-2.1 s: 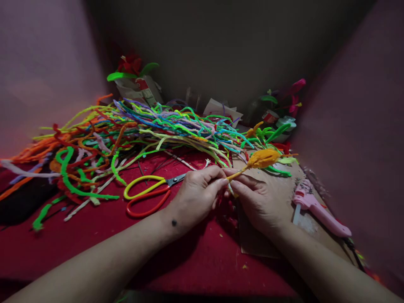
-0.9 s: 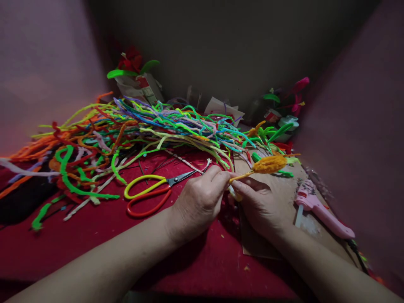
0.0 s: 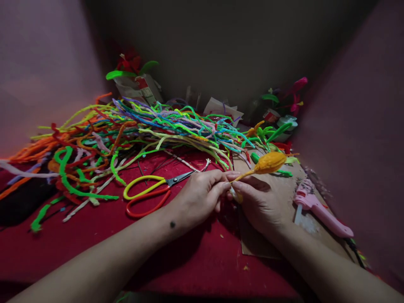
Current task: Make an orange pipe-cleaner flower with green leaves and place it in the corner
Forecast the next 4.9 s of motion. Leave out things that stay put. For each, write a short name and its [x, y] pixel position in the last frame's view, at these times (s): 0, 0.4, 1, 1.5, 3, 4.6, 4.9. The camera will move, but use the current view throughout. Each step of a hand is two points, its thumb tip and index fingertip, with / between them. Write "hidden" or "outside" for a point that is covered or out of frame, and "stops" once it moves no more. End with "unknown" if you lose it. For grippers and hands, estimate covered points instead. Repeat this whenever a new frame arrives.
orange pipe-cleaner flower on stem: [266, 164] [262, 158] [259, 157] [267, 160] [273, 164] [379, 197] [383, 203]
green pipe-cleaner leaf: [276, 173] [276, 173] [276, 173] [276, 173] [276, 173] [283, 174] [283, 167]
left hand: [231, 186]/[229, 197] [227, 181]/[230, 190] [232, 185]/[228, 196] [227, 185]/[232, 179] [229, 185]/[227, 187] [280, 167]/[274, 172] [268, 168]/[270, 170]
right hand: [234, 184]/[233, 178] [234, 184]/[228, 177] [233, 186]/[229, 178] [234, 184]/[233, 177] [234, 182]/[230, 176] [334, 243]/[307, 232] [341, 243]/[312, 234]

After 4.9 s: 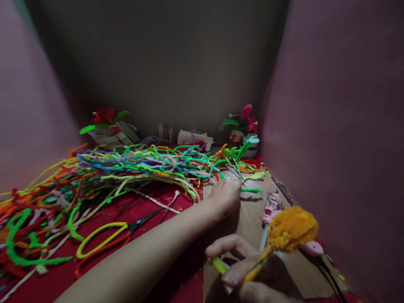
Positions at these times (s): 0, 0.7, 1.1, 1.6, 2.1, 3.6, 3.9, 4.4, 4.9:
orange pipe-cleaner flower on stem: [289, 231] [242, 224] [214, 199] [213, 191] [208, 193] [220, 202] [218, 202] stops
green pipe-cleaner leaf: [244, 190] [191, 192] [173, 206] [150, 199] [178, 206] [188, 205] [191, 213] [187, 207] [187, 208]
left hand: [234, 192]/[238, 193] [193, 236]/[204, 226] [180, 239]/[187, 239] [171, 220]/[168, 230] [184, 232]/[182, 248] [182, 240]/[189, 240] [182, 241]/[189, 240] [185, 244]/[181, 239] [180, 245]/[178, 242]
right hand: [250, 288]/[230, 280] [203, 267]/[201, 271] [182, 253]/[179, 254] [186, 229]/[183, 228] [188, 233]/[189, 251] [189, 241]/[179, 240] [185, 242]/[177, 237] [185, 242]/[175, 243] [184, 247]/[181, 240]

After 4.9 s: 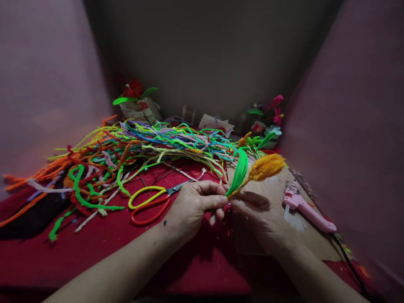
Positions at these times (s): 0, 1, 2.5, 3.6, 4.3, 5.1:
orange pipe-cleaner flower on stem: [264, 168] [270, 170] [271, 168] [258, 152] [258, 149] [252, 153]
green pipe-cleaner leaf: [241, 171] [255, 187] [258, 185] [237, 149] [236, 165] [250, 170]
left hand: [230, 200]/[226, 199] [233, 201]/[227, 203] [224, 203]/[230, 206] [220, 177]/[225, 182] [225, 190]/[223, 197] [227, 184]/[228, 192]
right hand: [232, 202]/[228, 197] [231, 201]/[231, 192] [230, 199]/[230, 192] [226, 176]/[222, 167] [227, 187]/[224, 177] [223, 186]/[218, 176]

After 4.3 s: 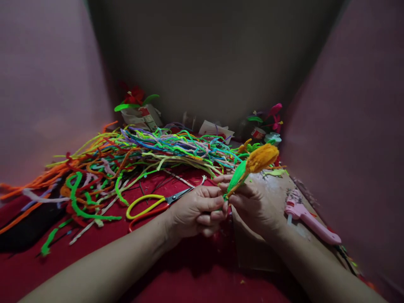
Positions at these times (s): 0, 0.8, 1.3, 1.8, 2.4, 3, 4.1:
orange pipe-cleaner flower on stem: [260, 159] [253, 162] [257, 162] [258, 170] [251, 160] [254, 164] [254, 164]
green pipe-cleaner leaf: [238, 175] [252, 180] [268, 189] [258, 193] [237, 169] [237, 166] [237, 177]
left hand: [227, 201]/[225, 209] [228, 195]/[229, 202] [226, 207]/[225, 219] [222, 202]/[226, 200] [226, 196]/[222, 210] [228, 201]/[230, 206] [225, 200]/[227, 208]
right hand: [229, 198]/[226, 187] [225, 197]/[219, 186] [230, 202]/[225, 196] [228, 195]/[218, 192] [228, 198]/[225, 189] [229, 194]/[227, 194] [229, 195]/[223, 189]

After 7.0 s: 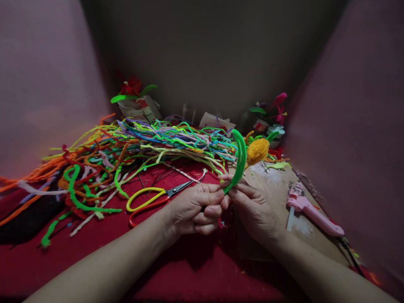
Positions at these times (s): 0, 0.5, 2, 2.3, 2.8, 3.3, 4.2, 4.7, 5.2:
orange pipe-cleaner flower on stem: [256, 152] [254, 154] [264, 160] [262, 164] [267, 155] [263, 162] [257, 160] [256, 153] [263, 158]
green pipe-cleaner leaf: [241, 158] [239, 159] [243, 168] [242, 171] [260, 173] [254, 177] [257, 179] [253, 165] [250, 162]
left hand: [225, 193]/[224, 206] [226, 199]/[225, 202] [228, 194]/[231, 201] [222, 193]/[228, 196] [227, 193]/[227, 205] [227, 197]/[226, 191] [218, 191]/[225, 195] [227, 190]/[224, 202] [230, 198]/[230, 204]
right hand: [229, 191]/[224, 183] [229, 188]/[224, 182] [228, 190]/[224, 183] [227, 190]/[221, 186] [232, 190]/[225, 194] [230, 187]/[226, 188] [226, 191]/[224, 199] [226, 193]/[219, 181] [229, 191]/[225, 185]

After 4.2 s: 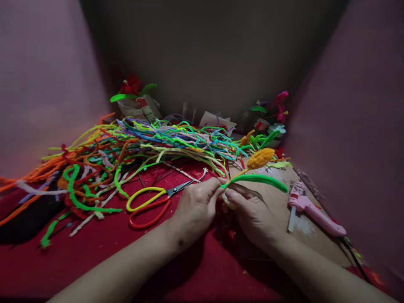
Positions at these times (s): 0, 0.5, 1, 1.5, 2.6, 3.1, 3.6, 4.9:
orange pipe-cleaner flower on stem: [259, 159] [258, 152] [264, 157] [268, 163] [266, 159] [263, 159] [268, 165] [268, 160]
green pipe-cleaner leaf: [259, 178] [254, 164] [251, 162] [247, 161] [245, 167] [244, 170] [254, 178] [251, 173]
left hand: [219, 190]/[226, 195] [228, 190]/[225, 202] [231, 198]/[230, 203] [227, 193]/[230, 204] [228, 198]/[230, 194] [224, 199]/[227, 190] [220, 194]/[226, 197] [220, 196]/[224, 201]
right hand: [227, 191]/[225, 198] [227, 192]/[220, 180] [230, 190]/[226, 184] [227, 191]/[219, 185] [230, 188]/[224, 183] [230, 187]/[226, 183] [229, 188]/[223, 190] [226, 189]/[218, 187]

